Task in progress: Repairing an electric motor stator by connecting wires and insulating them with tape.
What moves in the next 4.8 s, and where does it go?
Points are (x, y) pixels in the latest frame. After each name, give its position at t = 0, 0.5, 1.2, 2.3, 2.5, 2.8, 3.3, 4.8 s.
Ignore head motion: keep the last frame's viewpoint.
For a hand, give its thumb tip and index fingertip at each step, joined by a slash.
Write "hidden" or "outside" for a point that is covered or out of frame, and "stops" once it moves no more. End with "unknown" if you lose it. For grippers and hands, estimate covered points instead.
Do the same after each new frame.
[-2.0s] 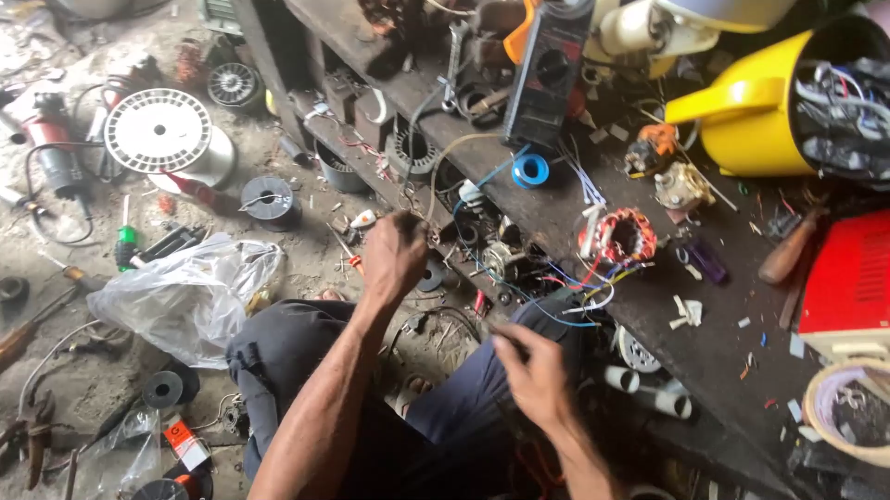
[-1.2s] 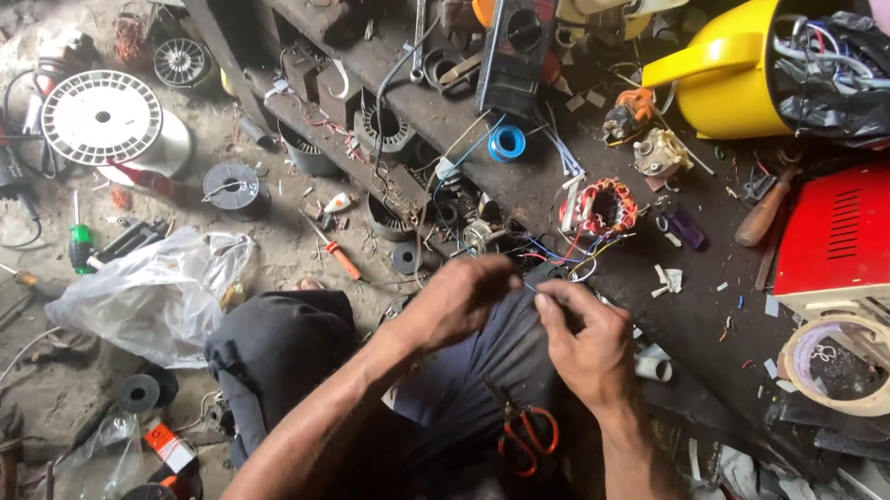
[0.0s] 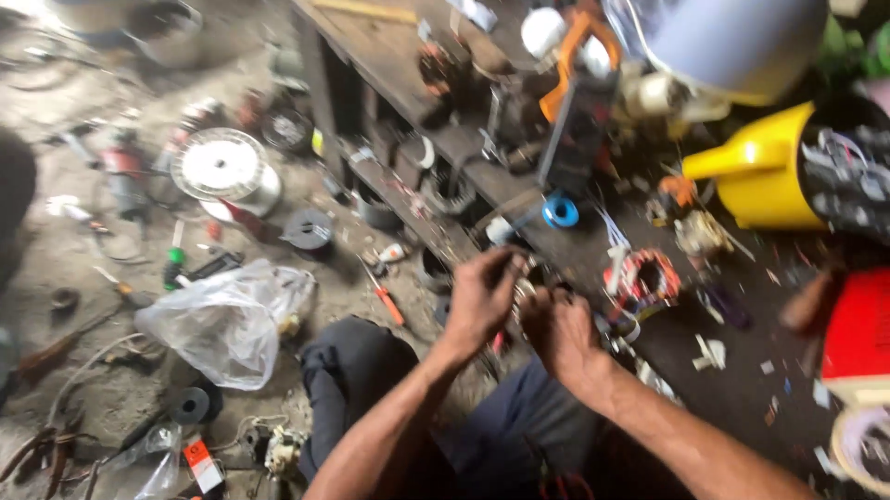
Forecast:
orange-handled scissors: (559, 482) (559, 482) (559, 482) (559, 482) (559, 482) (559, 482) (559, 482) outside
bunch of coloured stator lead wires: (612, 317) (611, 322) (578, 329) (590, 323) (590, 324) (588, 323) (589, 319) (629, 336)
left hand: (523, 259)/(529, 252) (528, 260)/(535, 261) (573, 297)/(573, 292) (588, 297)/(588, 296) (591, 298)/(592, 298) (594, 302)/(592, 301) (592, 298)/(597, 299) (684, 388)/(696, 393)
right hand: (556, 310)/(536, 310) (545, 320)/(543, 321) (588, 301)/(583, 300) (592, 312)/(595, 281) (611, 305)/(598, 297) (589, 311)/(597, 301) (594, 307)/(598, 305) outside

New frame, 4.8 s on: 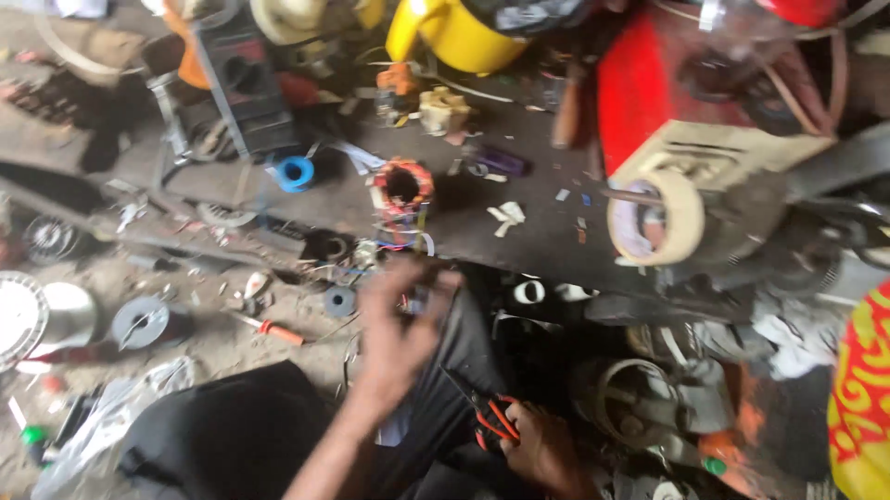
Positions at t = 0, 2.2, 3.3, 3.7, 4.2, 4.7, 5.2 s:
small piece of masking tape: hidden (453, 333) (489, 218) (487, 219) (484, 220) (464, 183) (448, 168)
bunch of coloured stator lead wires: (398, 242) (398, 242) (421, 239) (421, 235) (422, 225) (420, 221) (418, 217)
left hand: (450, 280)/(458, 278) (449, 339)/(452, 353) (429, 250)/(422, 238) (430, 239)/(427, 237) (417, 225)/(414, 223) (415, 219)/(413, 215) (414, 213)/(411, 203)
right hand: (505, 438)/(505, 427) (498, 371)/(488, 353) (491, 222)/(487, 214) (489, 220)/(488, 214) (486, 220)/(488, 212) (466, 187)/(471, 183) (443, 166)/(448, 171)

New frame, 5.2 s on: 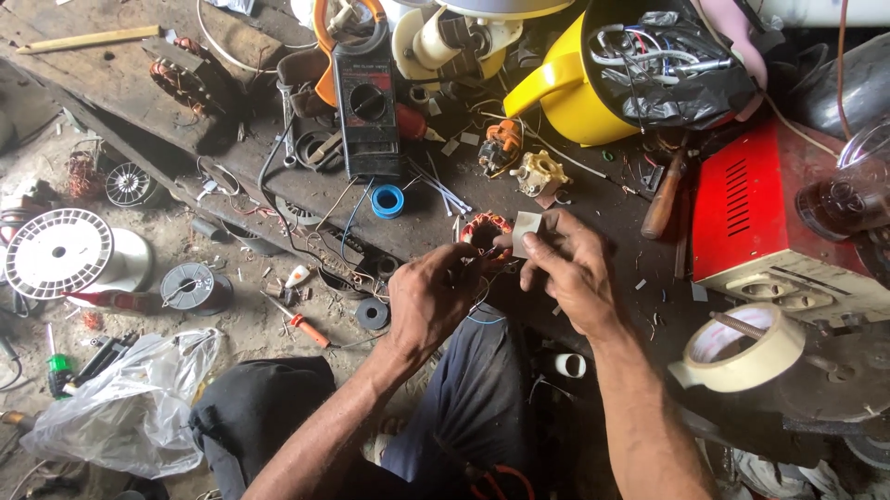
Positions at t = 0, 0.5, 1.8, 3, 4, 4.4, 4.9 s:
small piece of masking tape: (526, 233) (538, 235) (505, 260) (503, 263) (491, 258) (494, 250) (491, 248)
right hand: (522, 230)/(525, 235) (535, 236)/(539, 239) (509, 259)/(503, 248) (504, 246)/(486, 245) (496, 254)/(490, 252) (496, 255)/(507, 257) (494, 253)/(487, 254)

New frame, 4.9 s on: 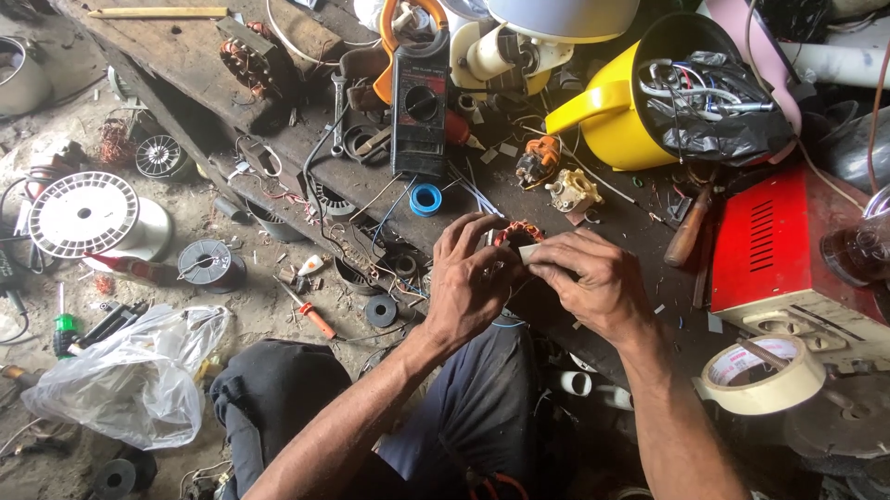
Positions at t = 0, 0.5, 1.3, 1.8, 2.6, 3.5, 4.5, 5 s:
left hand: (520, 271)/(517, 265) (519, 271)/(517, 266) (519, 270)/(518, 264) (521, 271)/(523, 264) (521, 271)/(522, 265) (522, 271)/(522, 265) (520, 271)/(521, 264) (500, 255)/(501, 233)

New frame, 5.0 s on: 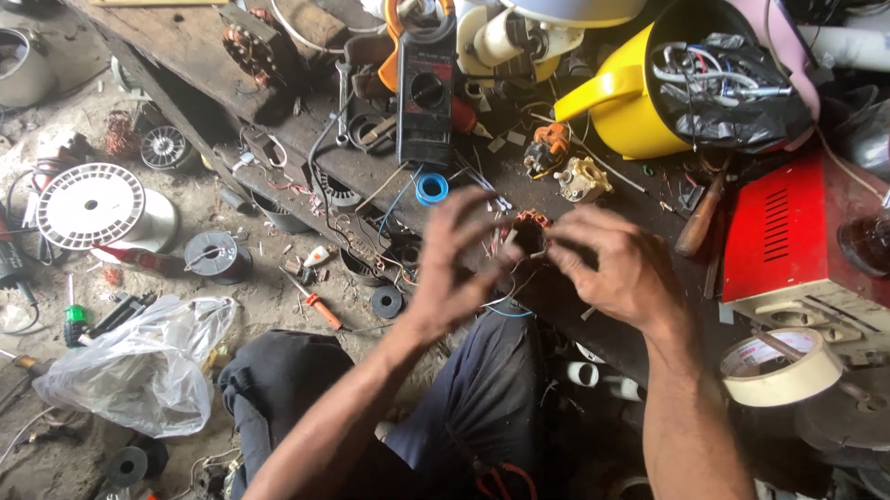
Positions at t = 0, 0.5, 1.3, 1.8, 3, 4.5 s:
left hand: (509, 245)/(510, 222) (204, 173)/(236, 154) (272, 175)/(286, 159) (409, 199)/(412, 190) (420, 217)/(421, 230) (347, 216)/(353, 219)
right hand: (551, 245)/(547, 237) (614, 313)/(619, 307) (623, 317)/(632, 317) (621, 320)/(631, 321) (619, 314)/(629, 314) (618, 312)/(626, 312)

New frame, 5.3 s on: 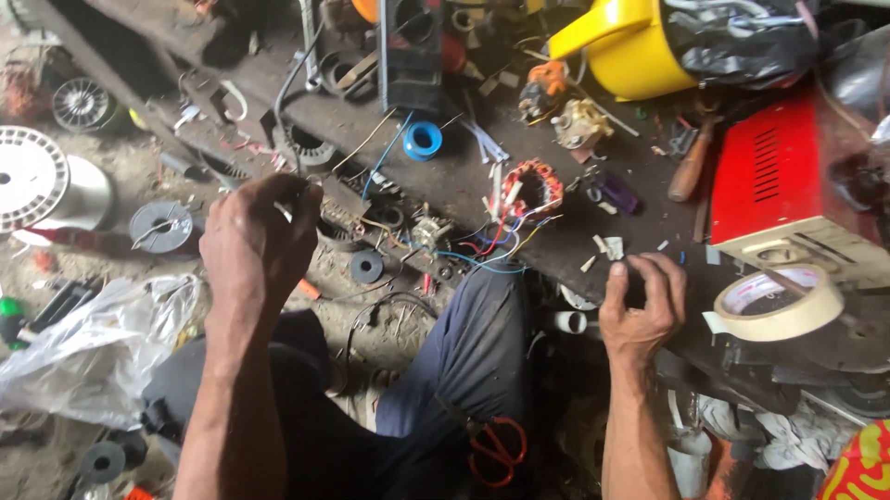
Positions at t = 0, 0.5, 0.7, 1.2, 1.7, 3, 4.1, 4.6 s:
small piece of masking tape: (540, 212) (540, 212) (540, 212) (546, 201) (544, 195) (549, 203) stops
left hand: (320, 200)/(316, 199) (345, 210)/(345, 208) (353, 205)/(354, 201) (367, 200)/(363, 197) (369, 201)/(363, 198) (370, 204)/(372, 213) (379, 199)/(375, 205) (380, 199)/(378, 201)
right hand: (621, 262)/(628, 261) (615, 261)/(630, 250) (577, 241)/(593, 201) (547, 200)/(542, 202) (547, 192)/(542, 196) (536, 204)/(537, 207) (545, 213)/(537, 210) (553, 210)/(548, 200)

